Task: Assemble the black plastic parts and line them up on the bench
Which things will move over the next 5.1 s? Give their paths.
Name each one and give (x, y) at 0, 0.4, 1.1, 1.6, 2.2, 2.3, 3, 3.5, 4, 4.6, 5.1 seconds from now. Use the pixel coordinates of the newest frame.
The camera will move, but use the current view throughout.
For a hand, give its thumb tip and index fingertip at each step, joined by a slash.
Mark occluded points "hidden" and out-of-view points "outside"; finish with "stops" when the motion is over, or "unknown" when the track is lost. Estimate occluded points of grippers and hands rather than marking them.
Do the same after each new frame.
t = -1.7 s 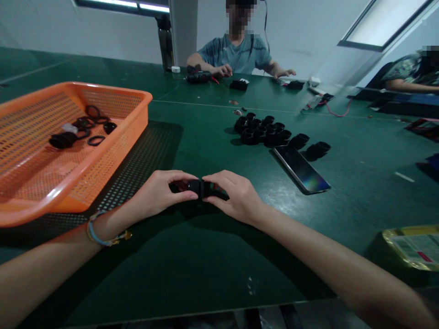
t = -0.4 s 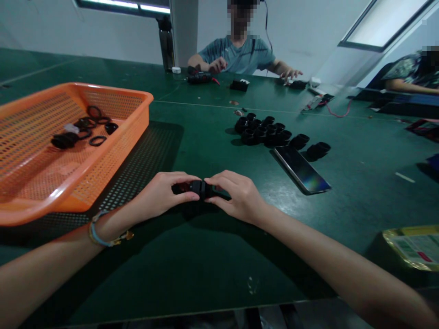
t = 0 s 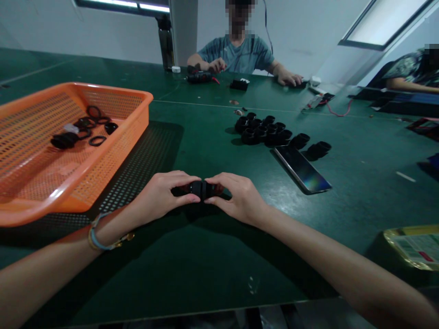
black plastic threaded fitting with cap: (201, 189) (202, 187) (201, 190) (201, 189) (202, 190) (202, 189) (204, 194) (210, 192) stops
left hand: (201, 195)/(202, 184) (201, 196)/(204, 180) (202, 198)/(200, 187) (202, 197)/(200, 185) (202, 195)/(203, 185) (204, 195)/(203, 185) (206, 205)/(204, 187) (214, 200)/(211, 205) (212, 200)/(212, 190) (218, 203)/(218, 194) (210, 203)/(207, 192)
right hand: (205, 198)/(205, 187) (209, 194)/(205, 184) (205, 199)/(204, 186) (204, 199)/(203, 187) (205, 198)/(205, 187) (205, 198)/(206, 187) (203, 200)/(208, 191) (222, 181)/(219, 192) (221, 177)/(219, 188) (223, 180)/(218, 190) (220, 177)/(216, 189)

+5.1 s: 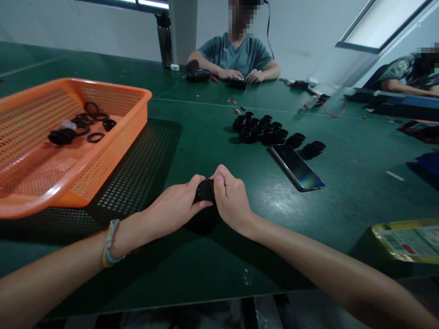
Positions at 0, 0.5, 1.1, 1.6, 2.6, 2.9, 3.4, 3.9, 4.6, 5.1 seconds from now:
black plastic threaded fitting with cap: (207, 190) (207, 190) (208, 192) (208, 190) (207, 190) (208, 187) (206, 189) (208, 186) (254, 146) (256, 143)
left hand: (207, 199)/(205, 189) (209, 198)/(207, 187) (208, 202)/(207, 196) (206, 201)/(207, 191) (205, 199)/(206, 190) (212, 193)/(212, 189) (206, 198)/(206, 191) (208, 198)/(205, 177) (194, 178)/(194, 162) (90, 124)/(73, 129)
right hand: (217, 174)/(213, 186) (217, 172)/(215, 186) (220, 177)/(213, 187) (217, 173)/(214, 186) (217, 171)/(213, 185) (219, 171)/(214, 182) (216, 171)/(212, 185) (215, 164)/(218, 177) (255, 142)/(252, 135) (252, 142)/(252, 131)

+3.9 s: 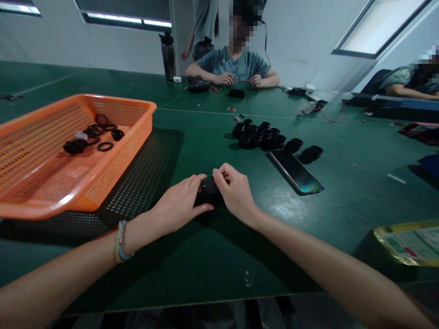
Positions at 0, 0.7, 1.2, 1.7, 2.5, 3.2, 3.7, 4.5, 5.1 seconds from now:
black plastic threaded fitting with cap: (210, 190) (253, 152) (255, 149) (254, 148) (251, 149) (253, 149) stops
black plastic threaded fitting body: (75, 146) (75, 146) (69, 148) hidden hidden (216, 181) (204, 183) stops
black plastic domed cap nut: (117, 134) (117, 134) (117, 134) (144, 152) (189, 181) (187, 183) (185, 184) (194, 180) (195, 181)
left hand: (209, 202)/(207, 182) (196, 183)/(196, 168) (101, 134)/(85, 139) unknown
right hand: (216, 170)/(219, 182) (254, 147)/(251, 141) (251, 148)/(251, 137) (251, 150)/(250, 138) (249, 151)/(246, 138) (249, 151)/(248, 136) (210, 187)/(206, 172) (208, 191)/(207, 176) (209, 191)/(207, 178)

